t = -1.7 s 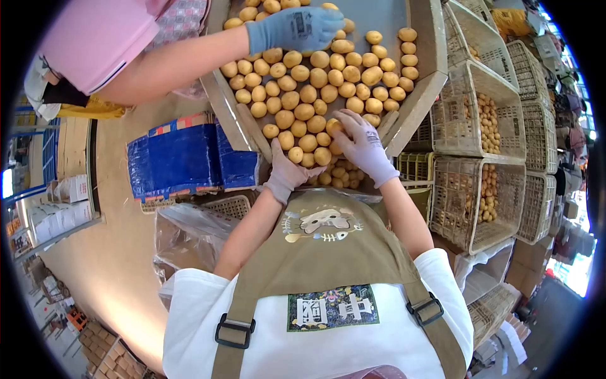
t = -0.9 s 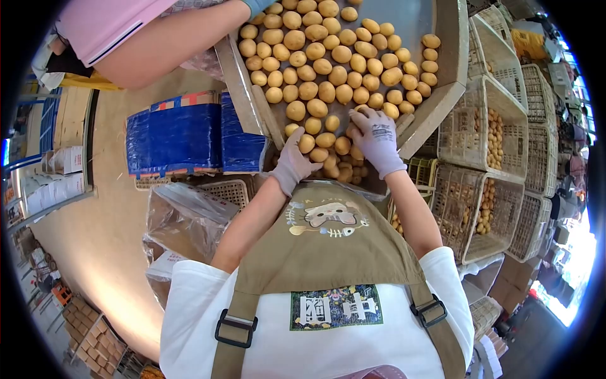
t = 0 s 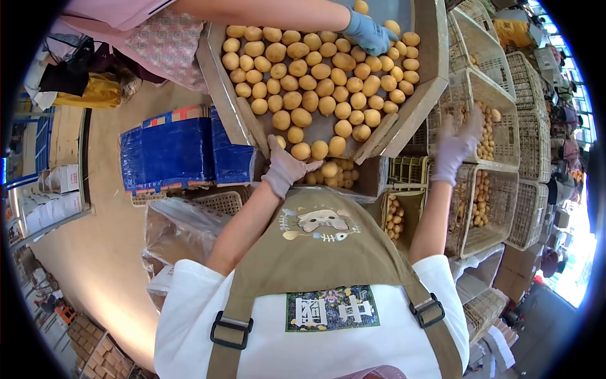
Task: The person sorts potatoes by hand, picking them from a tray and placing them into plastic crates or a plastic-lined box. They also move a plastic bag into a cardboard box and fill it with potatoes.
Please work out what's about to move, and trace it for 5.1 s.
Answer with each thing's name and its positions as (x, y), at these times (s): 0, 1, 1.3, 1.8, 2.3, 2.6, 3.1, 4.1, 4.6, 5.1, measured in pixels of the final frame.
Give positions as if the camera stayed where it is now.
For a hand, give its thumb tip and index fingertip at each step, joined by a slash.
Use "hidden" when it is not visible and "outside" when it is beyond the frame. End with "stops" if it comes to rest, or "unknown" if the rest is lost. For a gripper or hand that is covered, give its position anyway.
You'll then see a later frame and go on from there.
large oval yellow potato: (373, 63) (373, 63) (373, 63) (373, 63) (399, 57) (390, 58) (491, 289) hidden hidden hidden
small brownish potato: hidden hidden hidden hidden hidden hidden hidden (333, 81) (423, 205) hidden
left hand: (274, 130)/(300, 134) (269, 130)/(301, 133) (268, 130)/(301, 131) (266, 129)/(299, 130) (270, 131)/(301, 130) (268, 132)/(301, 131) (279, 132)/(310, 139) (272, 130)/(305, 127) (272, 130)/(303, 128) (286, 140)/(300, 140)
right hand: (446, 112)/(458, 101) (318, 147)/(312, 122) (333, 71)/(333, 58) (351, 83)/(348, 68) (388, 58)/(393, 48) (378, 66)/(383, 55) (489, 267)/(489, 263) (333, 86)/(335, 72) (422, 209)/(429, 202) (346, 138)/(349, 124)

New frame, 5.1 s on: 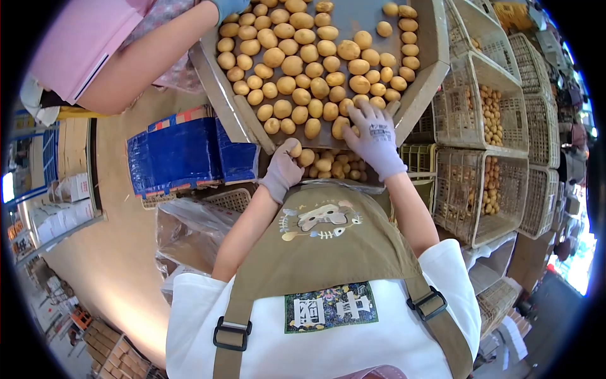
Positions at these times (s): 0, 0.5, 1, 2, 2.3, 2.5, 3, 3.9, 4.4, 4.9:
large round golden potato: (348, 50) (348, 50) (348, 50) (356, 107) (359, 105) (358, 109) (361, 113) hidden hidden hidden
left hand: (287, 135)/(302, 134) (272, 127)/(304, 127) (267, 124)/(304, 123) (267, 124)/(303, 118) (267, 124)/(304, 117) (268, 124)/(305, 117) (269, 124)/(303, 120) (269, 125)/(304, 118) (268, 128)/(303, 123) (274, 128)/(317, 122)
right hand: (347, 130)/(348, 115) (331, 143)/(325, 117) (341, 119)/(343, 99) (354, 125)/(359, 92) (367, 118)/(366, 95) (364, 116)/(365, 99) (381, 99)/(358, 95) (378, 116)/(376, 93) (348, 113)/(347, 90) (387, 47)/(395, 37)

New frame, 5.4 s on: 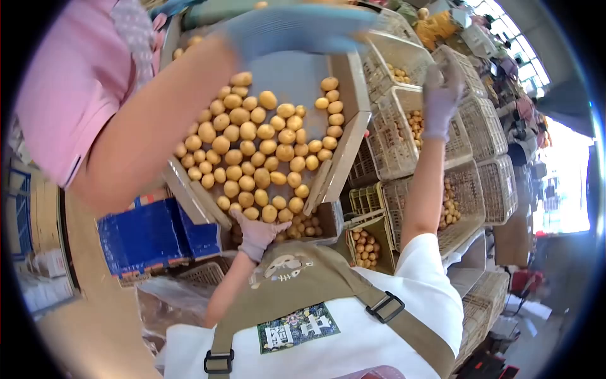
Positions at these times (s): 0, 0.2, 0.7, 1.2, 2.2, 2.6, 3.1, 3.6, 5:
round golden potato: hidden hidden hidden hidden (287, 174) (297, 178) (351, 203) (463, 297) hidden
left hand: (232, 205)/(266, 194) (231, 207)/(266, 197) (228, 208)/(262, 196) (232, 204)/(267, 195) (224, 206)/(257, 198) (223, 205)/(255, 190) (228, 200)/(258, 192) (231, 202)/(260, 196) (216, 222)/(211, 215)
right hand: (429, 64)/(441, 52) (324, 116)/(327, 100) (380, 113)/(383, 103) (330, 174)/(328, 164) (286, 180)/(287, 166) (308, 180)/(294, 163) (364, 194)/(351, 187) (465, 294)/(461, 286) (443, 215)/(443, 215)

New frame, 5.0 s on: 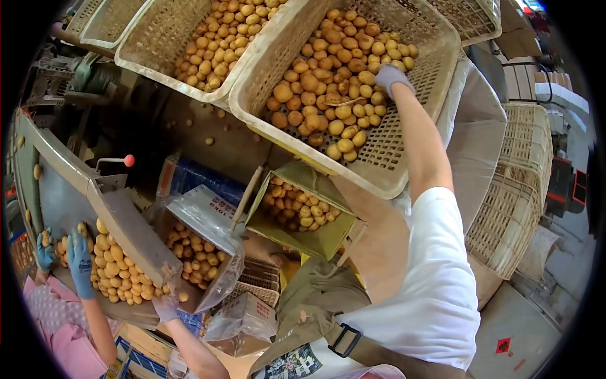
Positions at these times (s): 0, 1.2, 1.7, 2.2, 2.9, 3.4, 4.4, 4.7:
potato with a dark patch: hidden hidden (316, 118) (302, 78) (333, 157) hidden hidden hidden
smooth oval yellow potato: hidden hidden hidden hidden hidden hidden (356, 100) (481, 142)
left hand: (172, 297)/(166, 296) (164, 296)/(157, 286) (173, 293)/(165, 285) (168, 287)/(162, 276) (148, 286)/(163, 269) (172, 289)/(166, 276) (175, 283)/(166, 277) (173, 281)/(164, 272)
right hand: (377, 76)/(381, 72) (396, 71)/(395, 61) (322, 126)/(317, 114) (311, 69)/(290, 67) (358, 145)/(305, 121) (357, 138)/(357, 127) (377, 83)/(328, 104) (487, 143)/(449, 124)

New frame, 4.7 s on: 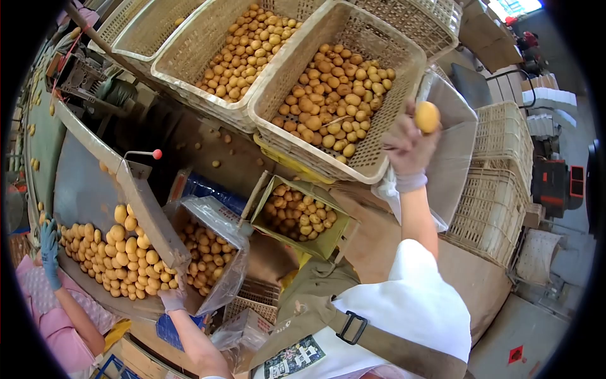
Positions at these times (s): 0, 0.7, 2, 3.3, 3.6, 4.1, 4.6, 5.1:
round yellow potato: hidden hidden hidden hidden hidden (124, 248) (127, 257) (440, 193)
left hand: (178, 282)/(169, 272) (157, 287)/(159, 272) (161, 296)/(166, 273) (154, 294)/(157, 278) (158, 295)/(162, 277) (157, 293)/(161, 273) (155, 293)/(161, 273) (152, 292)/(155, 276)
right hand: (434, 118)/(399, 107) (189, 316)/(173, 306) (157, 283)/(149, 272) (212, 214)/(210, 199) (118, 234)/(110, 216) (131, 257)/(119, 237) (131, 265)/(123, 245) (444, 183)/(423, 170)

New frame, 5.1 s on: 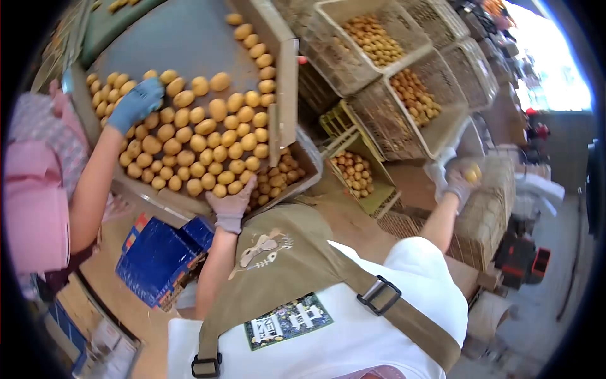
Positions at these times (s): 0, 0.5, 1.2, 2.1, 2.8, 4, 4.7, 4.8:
oval golden potato: hidden (218, 82) (419, 129) hidden hidden hidden hidden hidden
yellow-brown potato: hidden hidden hidden (200, 131) (400, 130) hidden hidden hidden
left hand: (216, 177)/(227, 162) (203, 186)/(222, 166) (234, 179)/(229, 164) (201, 192)/(222, 170) (203, 185)/(220, 167) (204, 194)/(224, 171) stops
right hand: (475, 168)/(464, 159) (220, 111)/(215, 87) (432, 130)/(419, 122) (204, 135)/(197, 122) (412, 124)/(403, 119) (238, 147)/(233, 132) (219, 106)/(209, 89) (175, 167)/(161, 162)

